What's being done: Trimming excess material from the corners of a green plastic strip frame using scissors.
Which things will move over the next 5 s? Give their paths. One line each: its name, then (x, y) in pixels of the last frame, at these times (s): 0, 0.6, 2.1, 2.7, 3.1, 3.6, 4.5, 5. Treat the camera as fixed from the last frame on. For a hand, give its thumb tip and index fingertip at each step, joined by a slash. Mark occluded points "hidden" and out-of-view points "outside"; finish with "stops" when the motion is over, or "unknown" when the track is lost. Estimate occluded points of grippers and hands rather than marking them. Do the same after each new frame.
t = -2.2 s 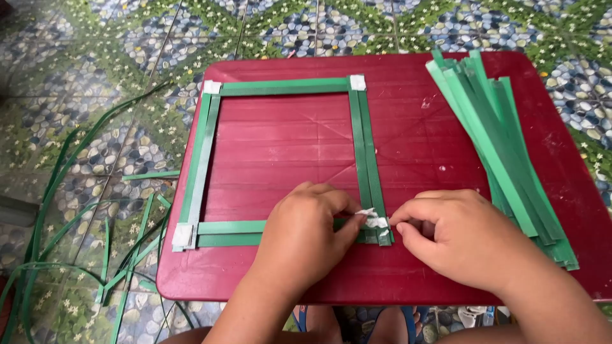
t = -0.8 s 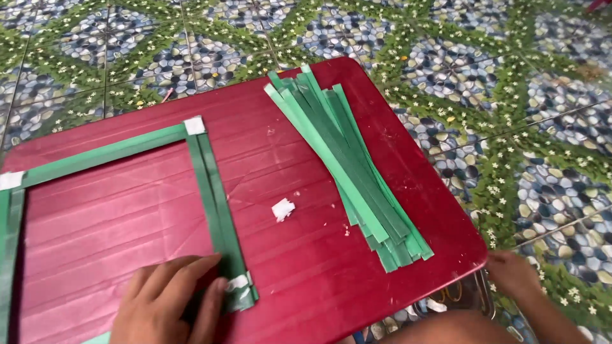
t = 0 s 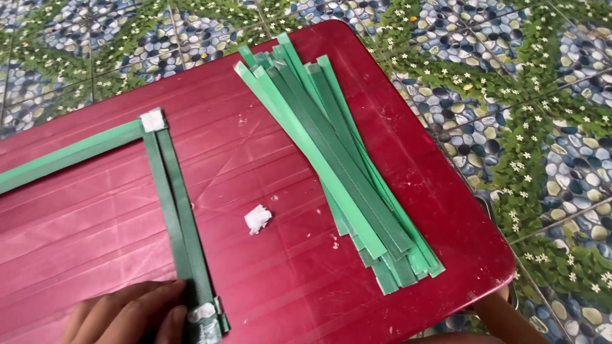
square green plastic strip frame: (76, 263) (76, 263) (76, 263) outside outside outside stops
yellow-handled scissors: (499, 273) (508, 249) (211, 306) (238, 329) outside (267, 340) stops
small torn white tape scrap: (202, 312) (202, 312) (202, 312) (175, 305) (168, 305) (151, 316) (149, 314) (155, 308)
left hand: (179, 300)/(181, 283) (162, 319)/(169, 300) outside outside/(144, 325) (153, 341)/(145, 295) outside/(130, 296) outside/(132, 298) (139, 333)/(147, 283)
right hand: (464, 276)/(475, 281) (518, 260)/(510, 271) (218, 331)/(241, 331) outside outside outside outside outside

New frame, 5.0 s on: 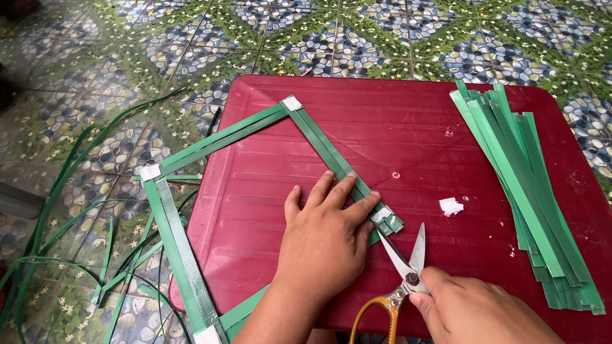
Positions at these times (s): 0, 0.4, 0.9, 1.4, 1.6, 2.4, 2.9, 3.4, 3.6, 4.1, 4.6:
square green plastic strip frame: (268, 212) (268, 211) (270, 210) (269, 192) (268, 191) (269, 192) (269, 192) (273, 173) stops
yellow-handled scissors: (411, 281) (405, 280) (419, 281) (419, 287) (417, 287) (424, 284) (427, 288) (423, 292) (421, 292) (417, 292) (413, 290)
small torn white tape scrap: (382, 214) (380, 213) (382, 217) (377, 224) (376, 224) (377, 226) (377, 227) (371, 231) stops
left hand: (368, 224)/(378, 197) (368, 225)/(378, 200) (370, 228)/(380, 203) (359, 232)/(380, 214) (360, 233)/(380, 214) (362, 236)/(382, 212) (375, 238)/(374, 210) (362, 243)/(377, 211) (376, 250)/(377, 201) stops
right hand: (413, 295)/(434, 308) (406, 297)/(426, 306) (419, 294)/(437, 309) (419, 302)/(439, 315) (417, 302)/(437, 311) (425, 301)/(442, 313) (425, 305)/(446, 321) (423, 311)/(443, 324) (420, 311)/(439, 324) (415, 308)/(436, 321) (414, 304)/(433, 322)

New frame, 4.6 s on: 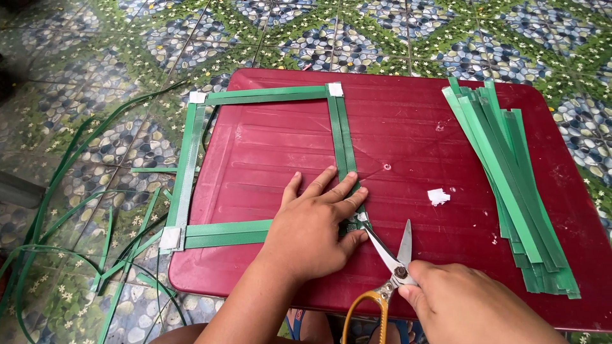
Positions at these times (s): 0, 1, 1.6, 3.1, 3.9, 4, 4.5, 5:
yellow-handled scissors: (400, 274) (448, 230) (422, 273) (432, 248) (375, 195) (377, 197) (348, 179) (355, 200)
left hand: (364, 234)/(365, 191) (350, 246)/(342, 210) (369, 253)/(364, 193) (363, 241)/(372, 199) (377, 221)/(386, 214) (377, 222)/(391, 213) (361, 203)/(371, 188) (415, 237)/(403, 203)
right hand: (400, 287)/(417, 304) (454, 235)/(423, 239) (428, 289)/(434, 295) (437, 265)/(443, 272) (480, 195)/(453, 182) (460, 199)/(440, 191) (433, 276)/(409, 206) (421, 242)/(407, 205)

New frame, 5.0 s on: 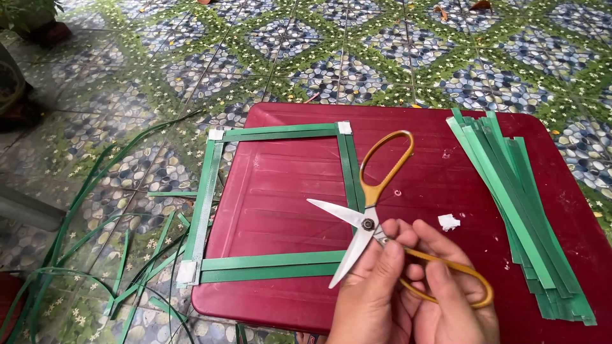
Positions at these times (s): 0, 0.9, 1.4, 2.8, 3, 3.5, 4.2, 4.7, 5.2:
square green plastic strip frame: (278, 197) (286, 198) (309, 194) stops
yellow-handled scissors: (369, 225) (465, 228) (465, 237) (453, 241) (453, 241) (445, 241) stops
small torn white tape scrap: hidden (373, 257) (385, 271) stops
left hand: (428, 262)/(415, 228) (394, 291)/(369, 210) (404, 300)/(392, 224) stops
right hand: (434, 266)/(419, 229) (584, 194)/(570, 216) (590, 193)/(568, 206) (544, 190)/(539, 219) (544, 192)/(536, 219) (530, 192)/(524, 216) (529, 189)/(525, 213) (534, 183)/(529, 207) (529, 185)/(525, 208)

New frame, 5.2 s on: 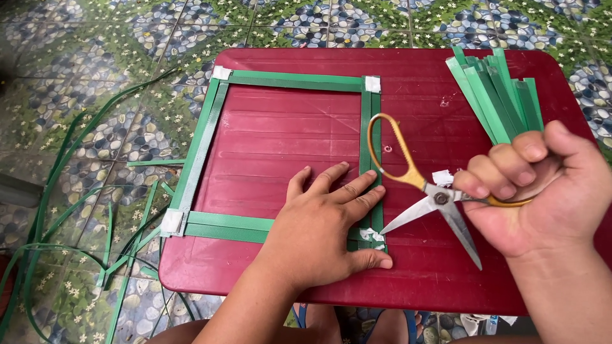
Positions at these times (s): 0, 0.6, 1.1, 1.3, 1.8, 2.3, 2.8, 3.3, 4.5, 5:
yellow-handled scissors: (441, 198) (438, 199) (431, 208) (435, 205) (437, 200) (441, 203) (442, 202) (443, 203) (516, 177) (498, 182)
left hand: (392, 265)/(380, 188) (394, 265)/(380, 188) (393, 265)/(381, 188) (393, 264)/(381, 188) (393, 265)/(381, 188) (392, 265)/(380, 189) (391, 265)/(380, 189) (391, 265)/(381, 190) (376, 241)/(377, 215) (359, 236)/(365, 236)
right hand: (544, 129)/(537, 157) (544, 134)/(537, 162) (527, 139)/(525, 174) (534, 134)/(527, 164) (539, 137)/(533, 167) (548, 137)/(538, 167) (548, 137)/(539, 168) (541, 145)/(536, 169) outside outside

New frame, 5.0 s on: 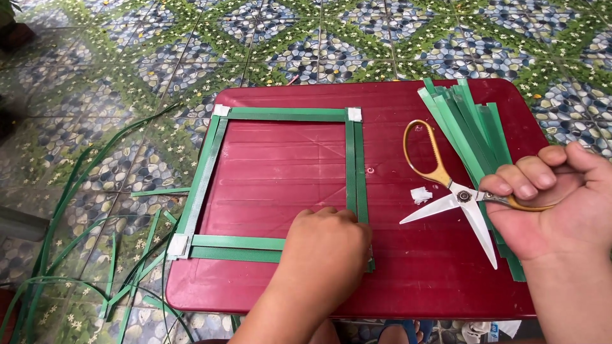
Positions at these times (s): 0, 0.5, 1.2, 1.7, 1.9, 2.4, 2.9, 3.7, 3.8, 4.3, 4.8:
square green plastic strip frame: (280, 179) (280, 179) (264, 166) stops
small torn white tape scrap: hidden hidden (342, 216) (324, 202) (353, 209) (403, 237) stops
left hand: (348, 251)/(353, 250) (353, 245)/(354, 247) (343, 226)/(339, 228) (317, 206)/(317, 208) (346, 209)/(345, 207) (328, 231)/(329, 222) (320, 225)/(318, 234) (321, 223)/(319, 230) (320, 222)/(318, 231) (324, 224)/(319, 228) (333, 230)/(333, 223)
right hand: (566, 148)/(558, 163) (560, 151)/(550, 164) (564, 149)/(556, 164) (562, 152)/(554, 167) (560, 153)/(554, 166) (567, 151)/(558, 165) (564, 153)/(553, 166) (564, 154)/(554, 169) (564, 153)/(556, 168) (558, 153)/(549, 168) (553, 154)/(544, 169)

